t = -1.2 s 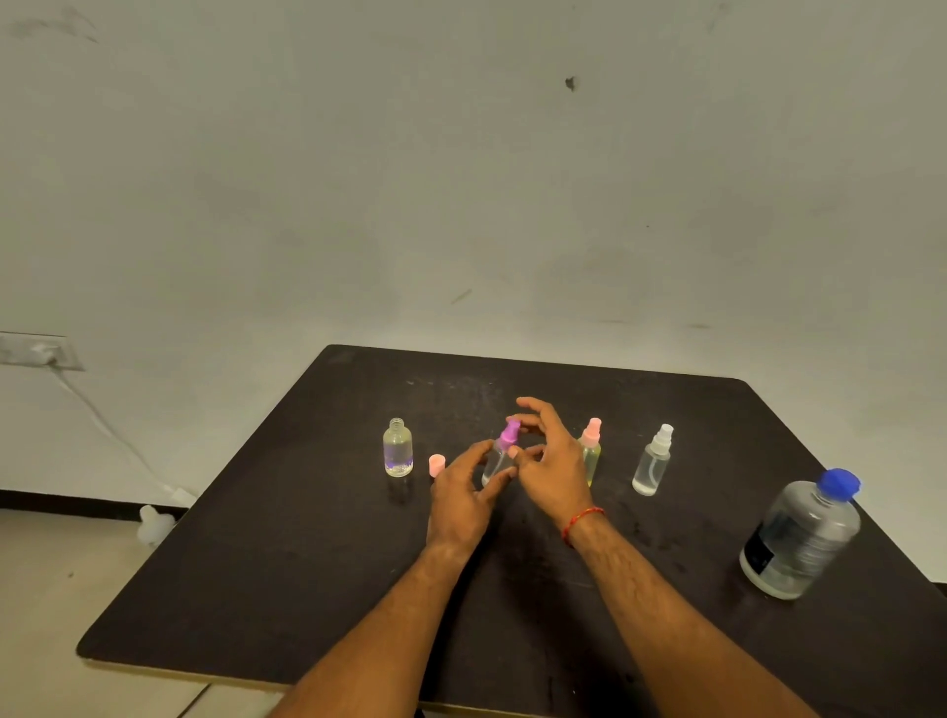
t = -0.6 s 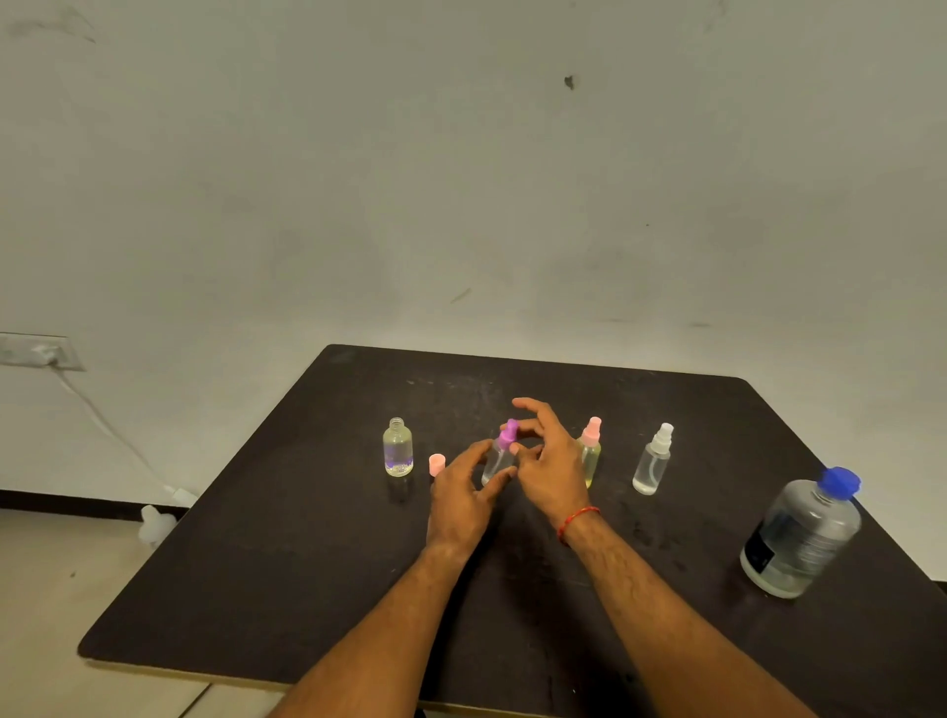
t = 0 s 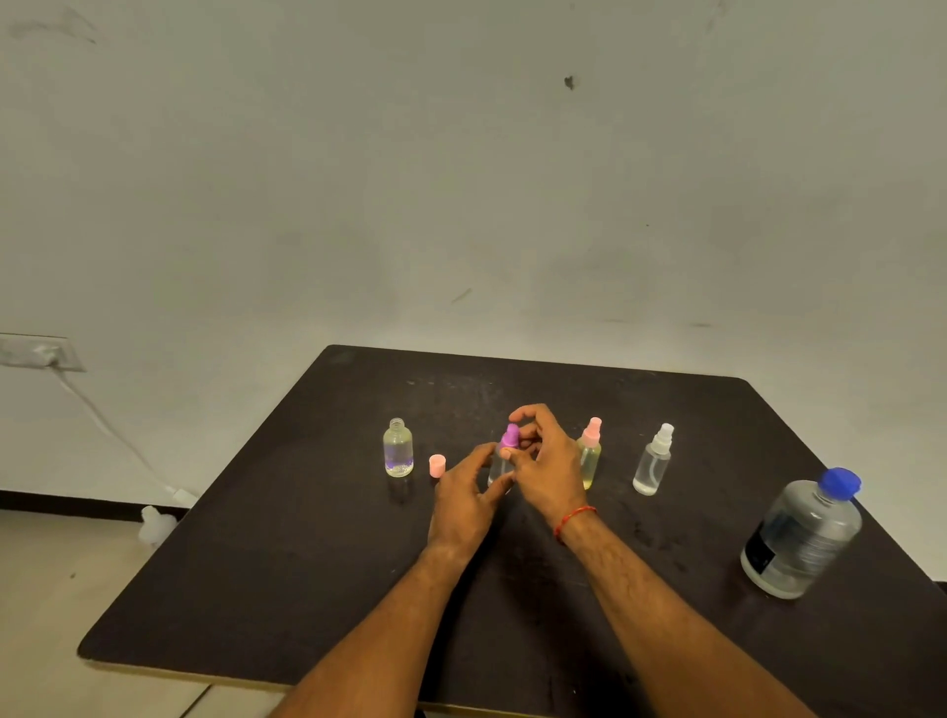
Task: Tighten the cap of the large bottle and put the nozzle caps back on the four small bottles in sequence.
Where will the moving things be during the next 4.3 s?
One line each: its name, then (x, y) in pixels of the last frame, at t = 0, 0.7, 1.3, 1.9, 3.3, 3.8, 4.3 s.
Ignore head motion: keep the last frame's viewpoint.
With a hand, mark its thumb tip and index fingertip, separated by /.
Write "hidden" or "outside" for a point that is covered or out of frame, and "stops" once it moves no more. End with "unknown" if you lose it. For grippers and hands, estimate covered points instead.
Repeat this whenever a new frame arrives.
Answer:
pink screw cap: (436, 465) (436, 465) (436, 465) (436, 465) (433, 460) (433, 427) (420, 426)
left hand: (514, 472)/(509, 449) (519, 471)/(516, 453) (510, 474)/(495, 443) (504, 464)/(495, 447) (414, 454)/(396, 435) (426, 459)/(411, 436) (430, 462)/(415, 437)
right hand: (502, 446)/(510, 422) (503, 446)/(534, 411) (514, 435)/(518, 417) (522, 451)/(533, 423) (431, 463)/(431, 460) (439, 435)/(431, 416) (424, 439)/(410, 418)

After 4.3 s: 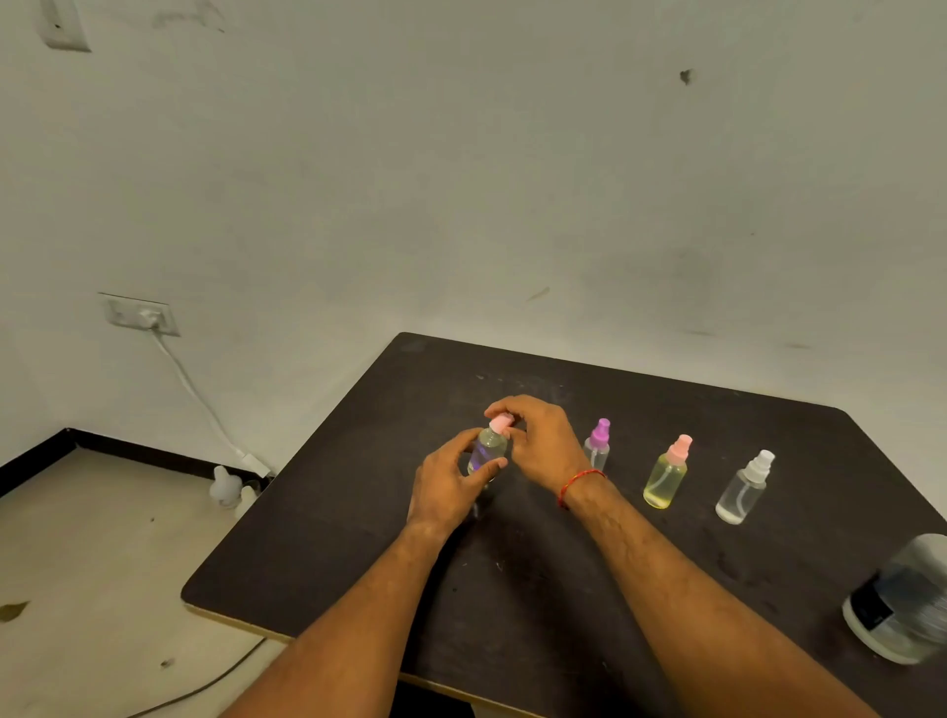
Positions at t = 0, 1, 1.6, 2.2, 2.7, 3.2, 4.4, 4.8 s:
small clear bottle with purple label: (487, 453) (487, 455) (487, 455) (487, 456) (488, 458) (487, 457) (517, 449) (527, 451)
pink screw cap: (500, 423) (499, 422) (497, 422) (499, 424) (506, 428) (498, 426) (520, 421) (531, 422)
left hand: (506, 461)/(491, 433) (503, 462)/(490, 433) (504, 461)/(489, 433) (506, 461)/(494, 434) (505, 464)/(496, 439) (505, 463)/(496, 438) (528, 453)/(512, 430) (536, 454)/(522, 431)
right hand: (503, 437)/(491, 414) (502, 436)/(503, 394) (503, 435)/(500, 394) (487, 431)/(500, 403) (488, 433)/(496, 402) (496, 436)/(489, 418) (577, 494)/(587, 469) (612, 506)/(623, 484)

